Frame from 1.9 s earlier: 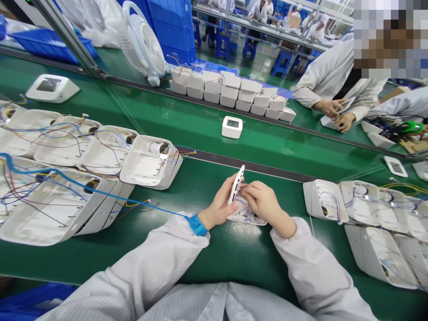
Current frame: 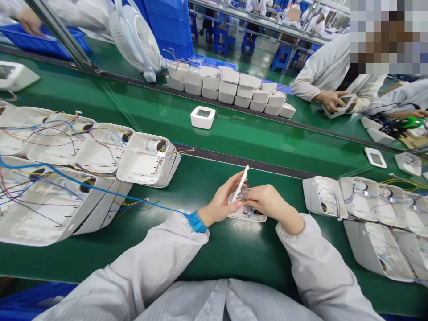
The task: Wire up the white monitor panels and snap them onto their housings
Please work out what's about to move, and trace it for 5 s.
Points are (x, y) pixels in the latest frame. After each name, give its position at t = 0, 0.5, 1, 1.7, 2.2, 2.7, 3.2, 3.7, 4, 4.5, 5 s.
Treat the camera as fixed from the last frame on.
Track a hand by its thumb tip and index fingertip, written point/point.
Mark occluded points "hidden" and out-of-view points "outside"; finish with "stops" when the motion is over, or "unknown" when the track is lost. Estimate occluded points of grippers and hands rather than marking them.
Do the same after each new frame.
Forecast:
white monitor panel: (240, 185) (243, 191) (249, 203) (251, 203) (246, 197) (250, 201) (246, 195) (243, 175) (243, 184) (241, 190) (244, 183)
white wired housing: (248, 212) (248, 212) (248, 212) (251, 209) (242, 185) (248, 189) (245, 180) (243, 180) (242, 176) (240, 181) (244, 173)
left hand: (242, 206)/(244, 174) (249, 212)/(247, 177) (246, 224)/(260, 193) (249, 220)/(254, 188) (241, 188)/(242, 181) (245, 197)/(245, 185) (238, 185)/(242, 181) (225, 174)/(228, 166) (241, 189)/(228, 160) (246, 193)/(230, 173) (242, 189)/(229, 161)
right hand: (241, 201)/(243, 205) (247, 193)/(247, 196) (257, 195)/(249, 194) (253, 176)/(249, 176) (255, 180)/(249, 175) (254, 183)/(252, 181) (251, 181)/(249, 174) (248, 183)/(246, 175) (247, 188)/(250, 176) (246, 188)/(245, 178) (251, 183)/(252, 170)

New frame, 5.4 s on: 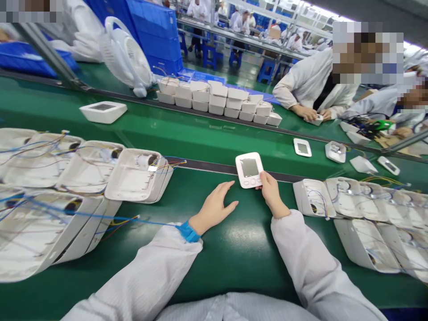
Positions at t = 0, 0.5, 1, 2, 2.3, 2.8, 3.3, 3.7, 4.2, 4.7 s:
white monitor panel: (250, 169) (155, 123) stops
white wired housing: (250, 174) (162, 127) stops
white monitor panel: (302, 147) (302, 147) (302, 147) (302, 147) (302, 147) (302, 147) (302, 147) (247, 153) (214, 189) (221, 188)
white wired housing: (336, 152) (336, 152) (336, 152) (336, 152) (336, 152) (336, 152) (336, 152) (336, 152) (336, 152) (286, 142)
left hand: (236, 201)/(235, 182) (236, 201)/(237, 194) (236, 202)/(237, 195) (236, 202)/(237, 196) (236, 200)/(237, 194) (235, 196)/(236, 191) (234, 198)/(236, 194) (234, 194)/(234, 187) (214, 179)/(232, 180) (225, 188)/(237, 185)
right hand: (261, 171)/(254, 172) (241, 186)/(236, 183) (240, 187)/(236, 184) (240, 187)/(236, 184) (241, 186)/(237, 183) (246, 169)/(246, 163) (251, 149)/(255, 145) (263, 160)/(265, 156) (260, 160)/(264, 153) (275, 154)/(284, 148)

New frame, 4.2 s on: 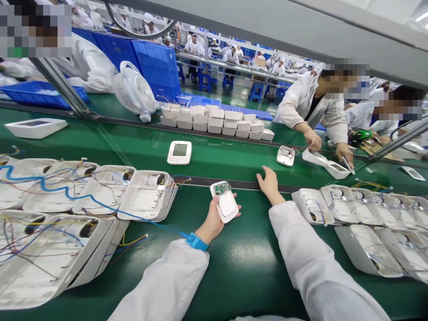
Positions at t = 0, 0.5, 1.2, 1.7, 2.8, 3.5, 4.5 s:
white monitor panel: (225, 201) (230, 203) (223, 200) (227, 206) (224, 209) (226, 211) (228, 212)
white wired housing: (286, 155) (281, 156) (261, 204) (263, 216) stops
left hand: (218, 194)/(234, 194) (229, 202)/(240, 198) (225, 200)/(233, 193) (229, 206)/(241, 201) (235, 215)/(236, 201) (236, 216)/(232, 203) (237, 218)/(236, 207)
right hand: (258, 174)/(262, 167) (272, 167)/(280, 161) (243, 214)/(243, 213) (278, 216)/(277, 220) (244, 198)/(240, 197) (241, 204)/(242, 206) (242, 205)/(244, 209)

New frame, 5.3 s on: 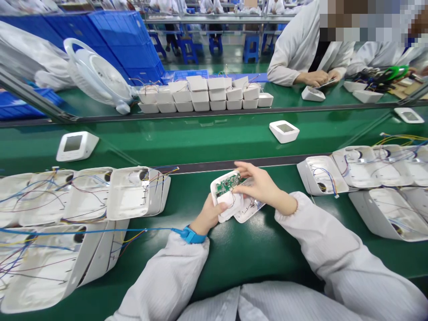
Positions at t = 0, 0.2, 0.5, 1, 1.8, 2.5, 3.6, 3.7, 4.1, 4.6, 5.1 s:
white monitor panel: (227, 194) (232, 183) (233, 186) (223, 189) (216, 187) (219, 186) (220, 187) (221, 186) (222, 187) (230, 192) (246, 205)
left hand: (226, 204)/(234, 189) (204, 189)/(222, 181) (242, 204)/(231, 175) (229, 205)/(227, 180) (221, 204)/(225, 182) (223, 201)/(229, 183) (224, 203)/(230, 182) (225, 203)/(230, 182) (226, 205)/(230, 182) (239, 212)/(229, 178) (244, 229)/(250, 191)
right hand: (233, 191)/(233, 172) (236, 187)/(239, 184) (234, 196)/(229, 197) (239, 192)/(241, 193) (229, 192)/(231, 192) (231, 191)/(230, 193) (232, 216)/(240, 215) (235, 208)/(237, 210) (236, 207)/(238, 208) unknown

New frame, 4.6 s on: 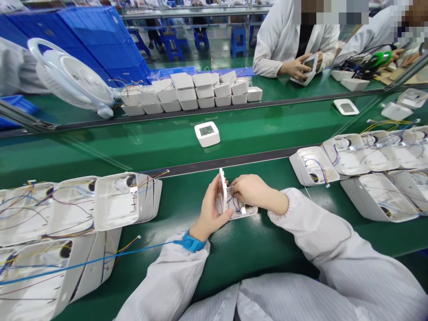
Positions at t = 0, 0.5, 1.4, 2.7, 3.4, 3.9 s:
white monitor panel: (223, 191) (240, 203) (241, 200) (225, 203) (228, 204) (225, 205)
white wired housing: (241, 208) (241, 208) (242, 206) (216, 191) (221, 191) (220, 197)
left hand: (232, 210)/(220, 177) (239, 226)/(243, 188) (244, 224)/(240, 184) (223, 194)/(223, 185) (221, 192)/(226, 185) (228, 204)/(206, 176)

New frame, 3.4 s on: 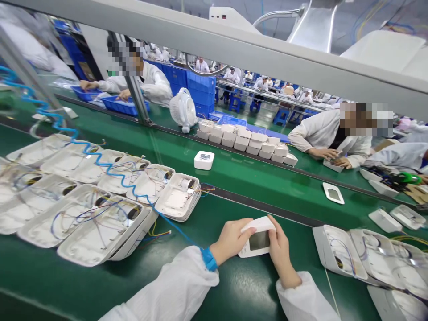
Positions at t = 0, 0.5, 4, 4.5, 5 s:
white monitor panel: (257, 241) (252, 243) (222, 161) stops
white wired housing: (258, 226) (255, 232) (205, 175) stops
left hand: (253, 227)/(255, 223) (257, 241)/(246, 208) (258, 242)/(255, 231) (258, 241)/(255, 231) (256, 238)/(254, 229)
right hand: (268, 228)/(267, 218) (265, 240)/(269, 230) unknown

